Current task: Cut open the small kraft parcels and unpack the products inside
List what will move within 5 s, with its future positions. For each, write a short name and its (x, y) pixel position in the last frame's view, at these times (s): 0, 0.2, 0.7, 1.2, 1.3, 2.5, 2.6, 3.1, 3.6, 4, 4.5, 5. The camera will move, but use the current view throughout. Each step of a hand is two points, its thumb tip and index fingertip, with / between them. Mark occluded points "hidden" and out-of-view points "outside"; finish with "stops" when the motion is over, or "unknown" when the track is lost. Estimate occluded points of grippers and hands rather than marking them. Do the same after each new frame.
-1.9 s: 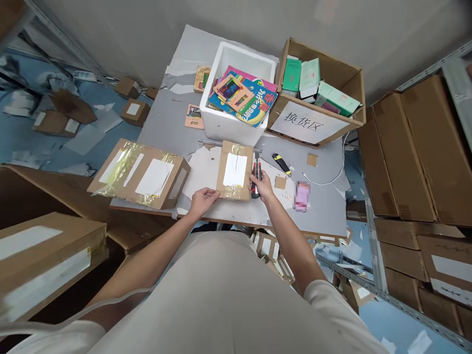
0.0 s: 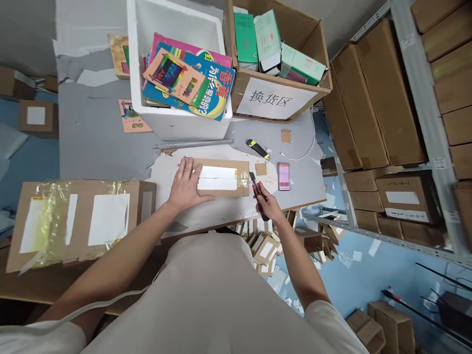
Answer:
small kraft parcel with white label: (218, 178) (219, 177) (220, 181) (221, 183) (222, 183) (225, 184) (225, 186) (225, 185) (223, 184) (223, 183) (223, 177) (224, 179)
red and black utility knife: (259, 196) (263, 193) (266, 195) (264, 197) (266, 201) (260, 212) (262, 214) (278, 208) (256, 199) (255, 205) stops
right hand: (256, 197)/(259, 181) (260, 195)/(260, 180) (262, 197)/(259, 182) (261, 198)/(258, 183) (260, 199)/(257, 184) (257, 213)/(259, 197) (260, 214)/(264, 198) (275, 206)/(272, 200) (259, 191)/(262, 181) (238, 179)/(236, 169) (242, 165)/(240, 158) (236, 221)/(234, 213)

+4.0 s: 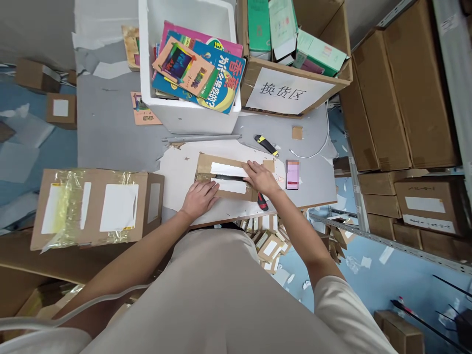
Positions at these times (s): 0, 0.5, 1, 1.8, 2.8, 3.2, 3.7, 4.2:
small kraft parcel with white label: (228, 178) (226, 167) (231, 179) (224, 193) (206, 187) (214, 180) (219, 168) (199, 217)
green and white product box: hidden (229, 176) (229, 176) (229, 176) (223, 175) (218, 172) (234, 198) (220, 200)
left hand: (216, 197)/(221, 185) (217, 202)/(217, 171) (195, 187)/(207, 158) (213, 203)/(203, 161) (215, 201)/(198, 161) (215, 196)/(208, 176) (216, 168)/(207, 148) (221, 215)/(215, 185)
right hand: (244, 174)/(243, 164) (249, 160)/(247, 152) (240, 216)/(238, 208) (244, 202)/(259, 175) (242, 186)/(238, 163) (221, 185)/(219, 168) (242, 215)/(238, 197) (222, 215)/(219, 199)

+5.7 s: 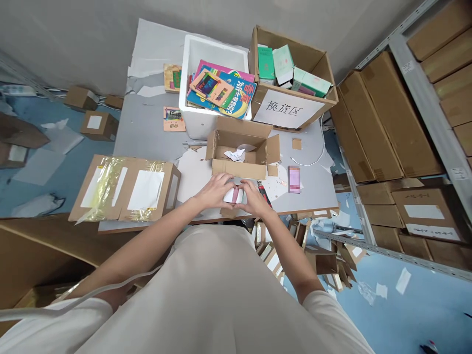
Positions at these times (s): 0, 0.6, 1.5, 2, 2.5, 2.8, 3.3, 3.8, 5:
green and white product box: (234, 197) (235, 200) (227, 196) (229, 220) (229, 220) (229, 220) (229, 220) (229, 220) (233, 213)
pink bottle: (235, 196) (235, 196) (242, 191) (238, 159) (231, 169) (224, 163) (227, 161) (230, 160) (250, 189)
left hand: (233, 208)/(235, 188) (232, 205)/(231, 183) (230, 205)/(230, 185) (241, 197)/(232, 166) (227, 197)/(217, 172) (200, 176)/(220, 176) (218, 187)/(214, 174) (204, 183)/(221, 180) (234, 217)/(233, 197)
right hand: (233, 206)/(236, 189) (244, 200)/(243, 193) (258, 201)/(241, 179) (249, 187)/(240, 175) (253, 142)/(253, 131) (247, 140)/(248, 128) (252, 133)/(252, 127) (248, 142)/(255, 130) (265, 202)/(273, 177)

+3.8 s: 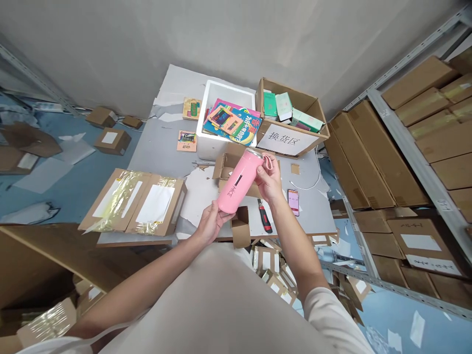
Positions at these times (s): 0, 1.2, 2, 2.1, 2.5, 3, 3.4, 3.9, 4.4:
small kraft parcel with white label: (229, 169) (229, 169) (229, 169) (229, 169) (229, 169) (229, 169) (229, 169) (229, 169) (258, 166)
green and white product box: (240, 226) (239, 229) (233, 212) (233, 212) (236, 216) (234, 212) (233, 209) (235, 213) (344, 101)
pink bottle: (240, 181) (256, 208) (234, 212) (236, 212) hidden hidden hidden hidden hidden
left hand: (216, 200)/(229, 198) (238, 235)/(238, 215) (234, 224)/(228, 205) (234, 224)/(227, 206) (228, 236)/(234, 210) (233, 225)/(231, 203) (231, 222)/(232, 207) (220, 204)/(225, 195) (232, 195)/(229, 184)
right hand: (258, 167)/(263, 157) (269, 220)/(277, 198) (233, 226)/(230, 209) (236, 225)/(234, 206) (247, 228)/(238, 213) (236, 210)/(232, 204) (233, 206)/(230, 197) (235, 225)/(231, 215) (343, 114)/(356, 116)

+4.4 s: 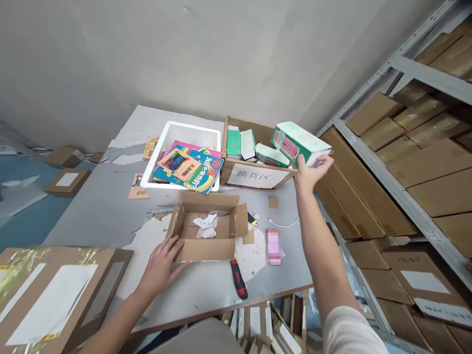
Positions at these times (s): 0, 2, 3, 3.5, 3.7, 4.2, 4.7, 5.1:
small kraft parcel with white label: (208, 227) (180, 286) (172, 297) (235, 317) outside outside outside outside
green and white product box: (300, 145) (262, 144) stops
left hand: (186, 261)/(183, 244) (152, 304)/(152, 285) (145, 333)/(140, 301) outside/(201, 315) outside/(232, 330) outside outside (264, 349)/(256, 327)

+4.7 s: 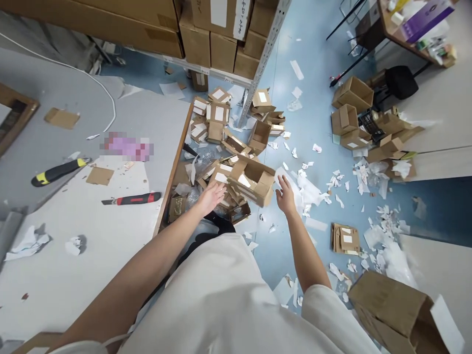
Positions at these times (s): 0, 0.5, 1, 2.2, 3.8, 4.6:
small kraft parcel with yellow tape: outside outside outside (105, 250) (95, 252) (90, 251)
left hand: (220, 184)/(220, 181) (149, 204)/(150, 202) outside (86, 303)/(81, 300) (72, 318)/(81, 298) (29, 334)/(41, 318)
right hand: (277, 190)/(277, 177) (220, 177)/(218, 170) outside (123, 243)/(105, 230) (109, 241)/(99, 235) (73, 229)/(76, 230)

